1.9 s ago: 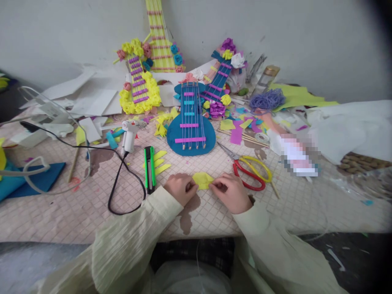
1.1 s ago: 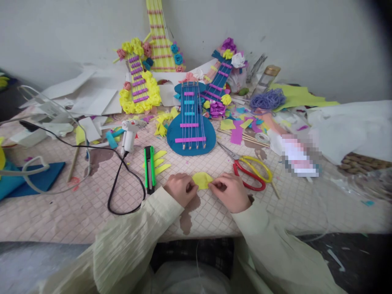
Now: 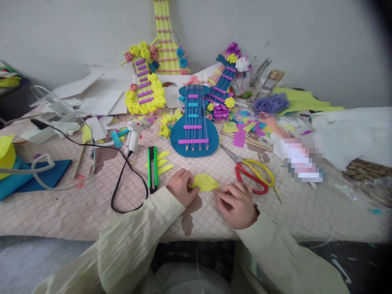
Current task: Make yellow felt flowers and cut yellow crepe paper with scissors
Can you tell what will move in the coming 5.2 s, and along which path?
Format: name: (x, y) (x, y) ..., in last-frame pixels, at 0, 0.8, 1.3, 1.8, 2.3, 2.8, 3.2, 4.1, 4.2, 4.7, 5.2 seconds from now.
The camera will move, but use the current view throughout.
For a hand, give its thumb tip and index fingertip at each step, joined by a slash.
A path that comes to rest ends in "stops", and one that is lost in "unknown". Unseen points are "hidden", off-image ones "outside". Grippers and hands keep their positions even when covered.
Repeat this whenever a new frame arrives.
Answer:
folded yellow paper petal: (205, 183) (206, 184) (207, 186) (217, 182) (203, 191) stops
left hand: (196, 187)/(191, 187) (192, 181)/(193, 173) (201, 184)/(204, 172) (211, 180)/(209, 183) (210, 180)/(212, 183) (193, 187)/(195, 182) (193, 203)/(197, 197) (197, 199)/(198, 199) (197, 199)/(197, 199) (194, 200)/(195, 196) (197, 202)/(198, 202)
right hand: (218, 196)/(212, 194) (228, 193)/(219, 190) (231, 186)/(226, 178) (217, 177)/(216, 182) (223, 193)/(217, 188) (218, 192)/(214, 193) (215, 194)/(211, 195) (212, 193)/(212, 196) stops

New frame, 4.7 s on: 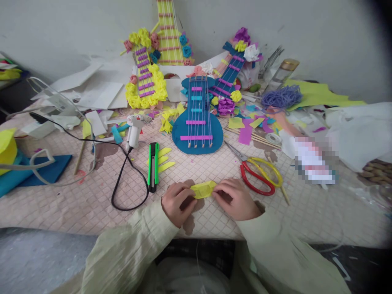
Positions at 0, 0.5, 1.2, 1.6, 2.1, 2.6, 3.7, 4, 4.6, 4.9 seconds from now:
folded yellow paper petal: (203, 189) (204, 190) (205, 189) (205, 188) (205, 189) (207, 189) (201, 188) (200, 187) (202, 163) (200, 137)
left hand: (196, 200)/(197, 196) (199, 201)/(200, 201) (198, 195)/(195, 199) (198, 194)/(195, 199) (197, 195)/(193, 197) (197, 195)/(193, 197) (199, 194)/(200, 190) (195, 192)/(200, 180) (195, 170)/(199, 172) (195, 149)/(199, 154)
right hand: (215, 192)/(215, 195) (214, 193)/(214, 195) (213, 190)/(217, 196) (213, 190)/(217, 196) (212, 190)/(218, 195) (217, 191)/(223, 195) (211, 187)/(206, 187) (210, 185)/(207, 184) (205, 165)/(205, 164) (203, 139)/(198, 140)

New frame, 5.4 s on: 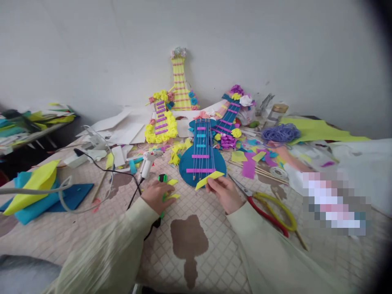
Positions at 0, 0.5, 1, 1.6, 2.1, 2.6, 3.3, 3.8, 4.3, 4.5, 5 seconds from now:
folded yellow paper petal: (209, 179) (212, 177) (215, 177) (214, 181) (209, 189) (209, 187) (207, 189) (206, 188) (206, 188) (207, 189) (211, 183)
folded yellow paper petal: (172, 197) hidden hidden (203, 179) (203, 190) (201, 184) (201, 185) (206, 186) hidden hidden hidden
left hand: (174, 197)/(174, 192) (175, 196)/(174, 200) (171, 195)/(171, 198) (203, 169)/(203, 172) (199, 179)/(202, 180) (204, 184)/(200, 186) (200, 181)/(202, 180) (203, 186)/(205, 183) (203, 187)/(206, 185) stops
right hand: (209, 180)/(208, 185) (211, 178)/(211, 184) (214, 176)/(214, 182) (215, 180)/(211, 179) (209, 187)/(206, 188) (208, 188)/(205, 186) (205, 191)/(206, 198) (205, 191)/(206, 197) (206, 189)/(209, 197) (206, 189)/(207, 196) (207, 185)/(208, 191)

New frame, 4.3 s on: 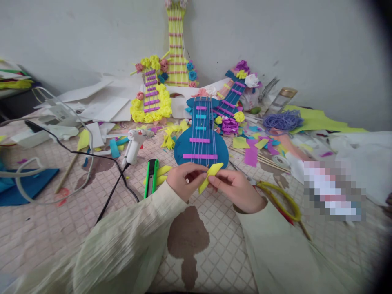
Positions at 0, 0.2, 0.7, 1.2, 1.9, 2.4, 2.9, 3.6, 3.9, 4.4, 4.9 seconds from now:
folded yellow paper petal: (209, 176) (210, 177) (216, 170) (216, 168) (220, 165) (219, 167) (215, 176) (213, 176) (208, 178) (207, 181) (208, 177)
folded yellow paper petal: hidden hidden hidden hidden (162, 176) (159, 181) (162, 178) (208, 172) (207, 176) (206, 178) (200, 169)
left hand: (206, 175)/(209, 173) (206, 176)/(210, 175) (209, 176)/(211, 173) (208, 176)/(209, 174) (174, 171)/(179, 170) (158, 184)/(157, 182) (161, 176)/(161, 178) (208, 171)/(208, 167) (208, 177)/(205, 171) (209, 180)/(205, 174) (201, 170)/(199, 168)
right hand: (209, 178)/(212, 187) (209, 178)/(209, 185) (212, 172)/(212, 179) (216, 168)/(214, 171) (224, 161)/(221, 167) (224, 163)/(221, 168) (217, 172)/(214, 173) (212, 174)/(212, 177) (210, 179)/(210, 172) stops

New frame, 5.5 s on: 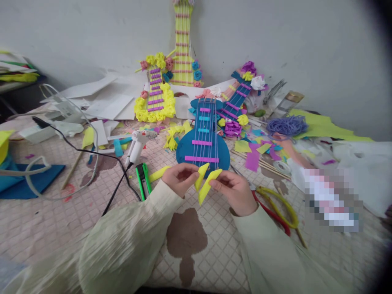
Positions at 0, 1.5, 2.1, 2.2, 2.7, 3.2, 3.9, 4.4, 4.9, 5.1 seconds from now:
folded yellow paper petal: (159, 173) (159, 173) (165, 171) (166, 172) (169, 178) (201, 179) hidden hidden hidden hidden
left hand: (201, 175)/(200, 172) (211, 188)/(207, 183) (161, 172)/(158, 170) (160, 175)/(158, 173) (168, 174)/(167, 176) (203, 181)/(200, 173) (208, 186)/(204, 181) (206, 184)/(203, 180) stops

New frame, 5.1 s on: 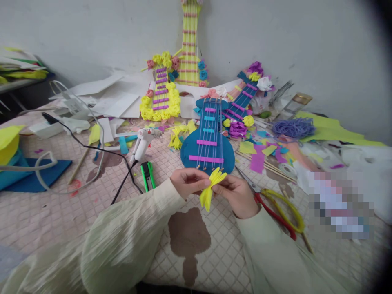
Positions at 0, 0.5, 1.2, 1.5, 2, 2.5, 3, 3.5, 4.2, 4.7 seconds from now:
folded yellow paper petal: (211, 186) (212, 184) (210, 182) (209, 182) (212, 183) (216, 181) stops
small clear tape roll: hidden hidden hidden hidden hidden hidden hidden hidden (295, 170) (241, 155)

